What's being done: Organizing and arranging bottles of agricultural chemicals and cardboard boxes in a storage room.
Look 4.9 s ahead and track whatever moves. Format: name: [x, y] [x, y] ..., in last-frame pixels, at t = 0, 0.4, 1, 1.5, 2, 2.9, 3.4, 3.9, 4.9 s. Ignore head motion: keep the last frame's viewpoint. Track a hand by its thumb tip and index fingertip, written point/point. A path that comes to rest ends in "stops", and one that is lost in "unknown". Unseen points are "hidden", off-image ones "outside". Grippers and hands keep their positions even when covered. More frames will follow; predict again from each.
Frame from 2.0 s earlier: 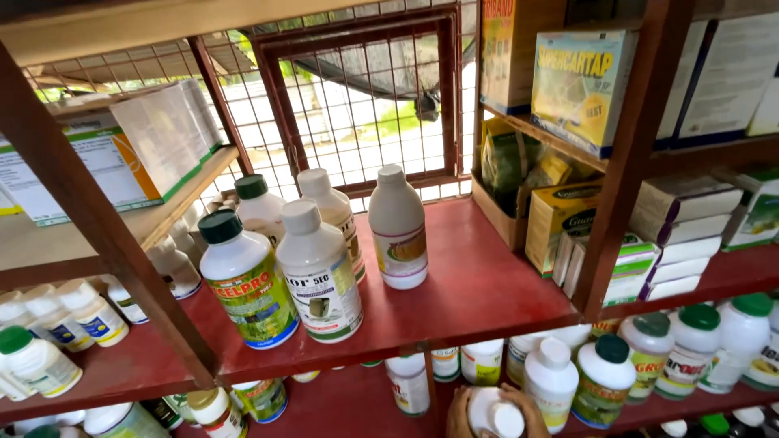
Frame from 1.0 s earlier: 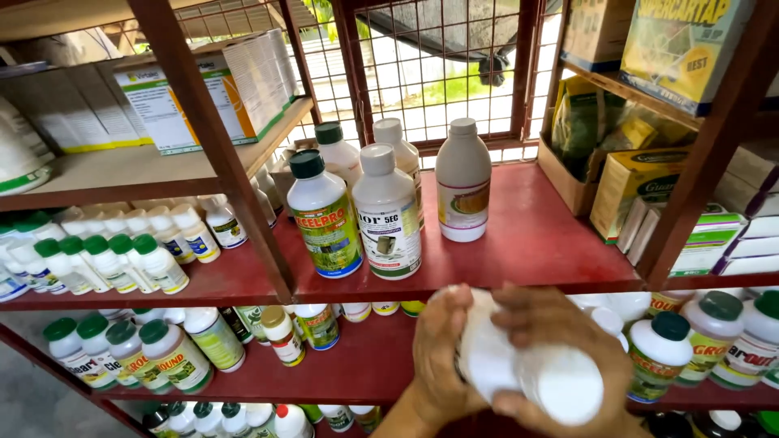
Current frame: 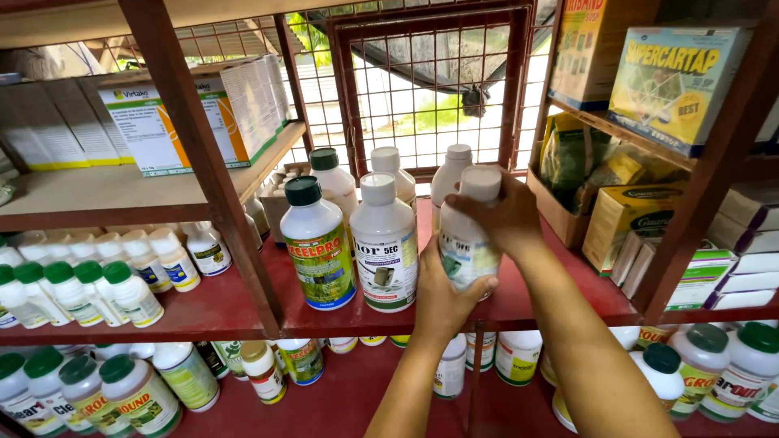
white Thor 5EC bottle with teal label: [470, 237] [465, 228] [472, 223] [471, 236] [461, 238] [457, 220] [470, 226] [488, 245] [488, 245]
white Rubex bottle with yellow label: [603, 360] [603, 360] [603, 360] [603, 360] [603, 360] [603, 360] [603, 360] [603, 360] [598, 389]
white Thor 5EC bottle with purple-striped label: [385, 247] [385, 247] [385, 247] [384, 237] [393, 236] [384, 232] [403, 228] [426, 249] [426, 249]
left hand: [495, 281]/[435, 233] [491, 275]/[434, 234] [484, 269]/[437, 231] [413, 274]/[356, 251] [425, 279]/[380, 251] [440, 283]/[377, 244] [450, 284]/[390, 242] [456, 306]/[395, 275] [578, 402]/[551, 375]
right hand: [450, 203]/[466, 184] [451, 193]/[455, 182] [487, 209]/[492, 189] [446, 262]/[489, 220] [443, 265]/[473, 223] [445, 252]/[467, 217] [452, 256]/[473, 222] [476, 301]/[526, 245] [585, 375]/[593, 350]

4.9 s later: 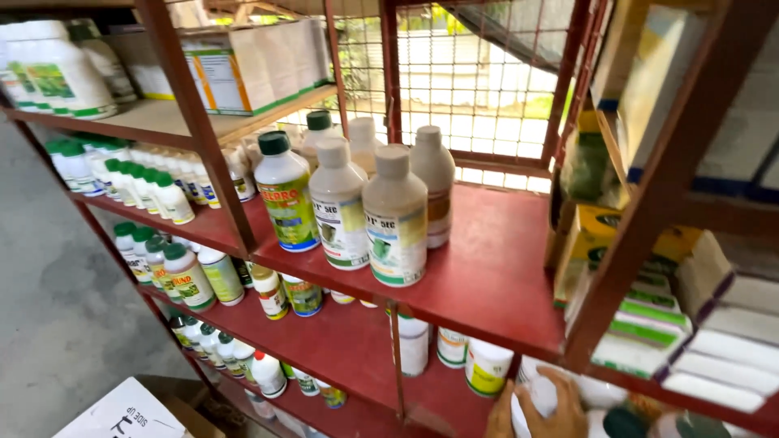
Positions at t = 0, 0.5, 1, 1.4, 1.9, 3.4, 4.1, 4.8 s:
white Rubex bottle with yellow label: [536, 408] [532, 400] [527, 391] [505, 406] [492, 288] [476, 223] [477, 205] [475, 182]

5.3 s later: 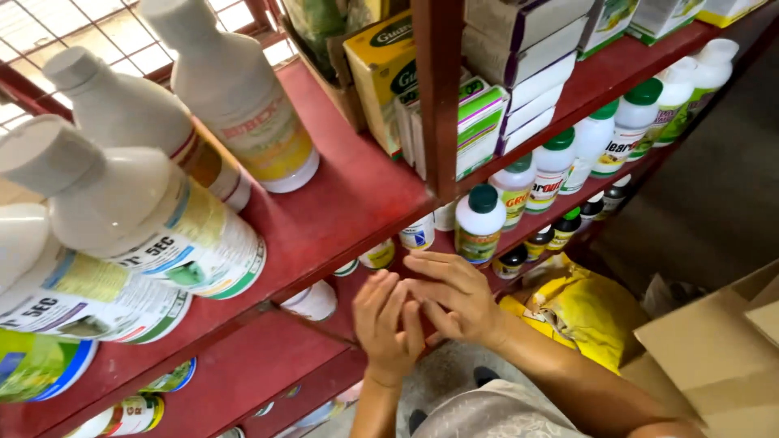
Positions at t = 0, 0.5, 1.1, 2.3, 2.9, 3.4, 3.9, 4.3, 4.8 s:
white Trebon bottle with green cap: [377, 253] [377, 253] [372, 277] [390, 322] [353, 305] [274, 213] [255, 199] [245, 202] [238, 197]
left hand: [409, 295]/[400, 276] [461, 280]/[432, 256] [381, 285]/[361, 286] unknown
right hand: [421, 288]/[409, 275] [459, 240]/[454, 218] [364, 258]/[363, 240] [388, 328]/[377, 293] [382, 294]/[408, 209] [213, 122]/[210, 63] [227, 110]/[223, 54] [229, 104]/[236, 61] [220, 100]/[226, 56]

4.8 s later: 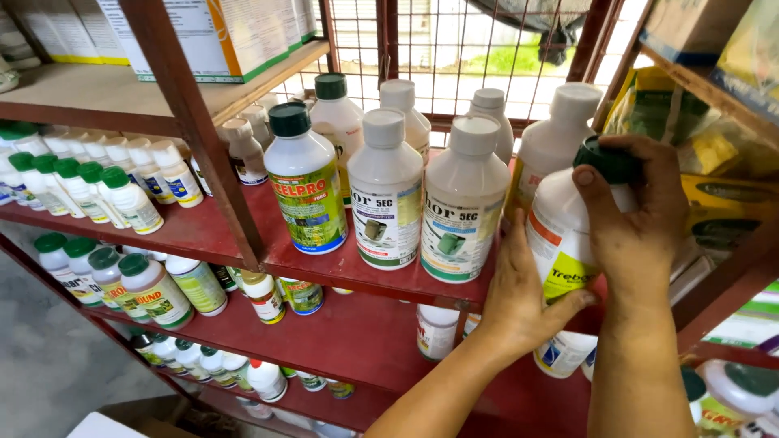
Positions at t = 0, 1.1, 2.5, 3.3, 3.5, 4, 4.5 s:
white Trebon bottle with green cap: [575, 231] [585, 213] [571, 220] stops
Excelpro bottle with green label and dark green cap: [306, 183] [306, 183] [286, 177] [317, 225] [330, 289] [300, 386] [249, 332]
left hand: [592, 300]/[510, 214] [592, 285]/[540, 212] [295, 270]/[308, 237] [270, 264]/[328, 263] [264, 283]/[318, 278] [261, 387]/[314, 392] [233, 339]/[268, 343]
right hand: [580, 171]/[609, 151] [604, 181]/[660, 148] [262, 146]/[270, 88] [277, 217]/[312, 194] [273, 322]/[279, 309] [249, 384]/[266, 368] [205, 319]/[215, 309]

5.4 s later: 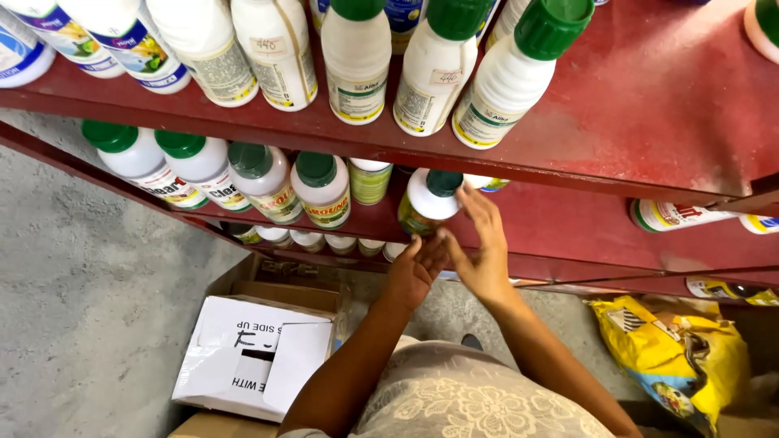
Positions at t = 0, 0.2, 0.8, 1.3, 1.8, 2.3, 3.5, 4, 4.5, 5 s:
left hand: [414, 236]/[432, 233] [417, 240]/[428, 234] [411, 230]/[419, 221] [453, 249]/[454, 231] [695, 327]/[683, 289] outside outside outside outside outside
right hand: [441, 234]/[457, 192] [434, 270]/[447, 225] [429, 260]/[436, 220] [473, 278]/[480, 235] [715, 363]/[769, 321] outside outside unknown

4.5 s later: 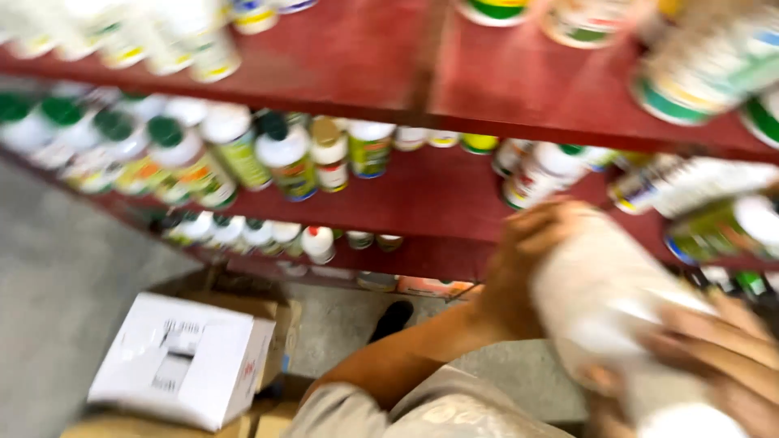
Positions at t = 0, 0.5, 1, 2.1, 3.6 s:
white Thor 5EC bottle with purple-striped label: [615, 310] [568, 320] [573, 314] [674, 234] [603, 208]
left hand: [605, 307]/[573, 230] [575, 351]/[560, 270] [585, 358]/[573, 281] [699, 262]/[679, 214] [621, 242]/[600, 214]
right hand: [572, 348]/[685, 362] [574, 318]/[630, 306] [589, 308]/[629, 293] [709, 228]/[740, 210] [622, 242]/[628, 219]

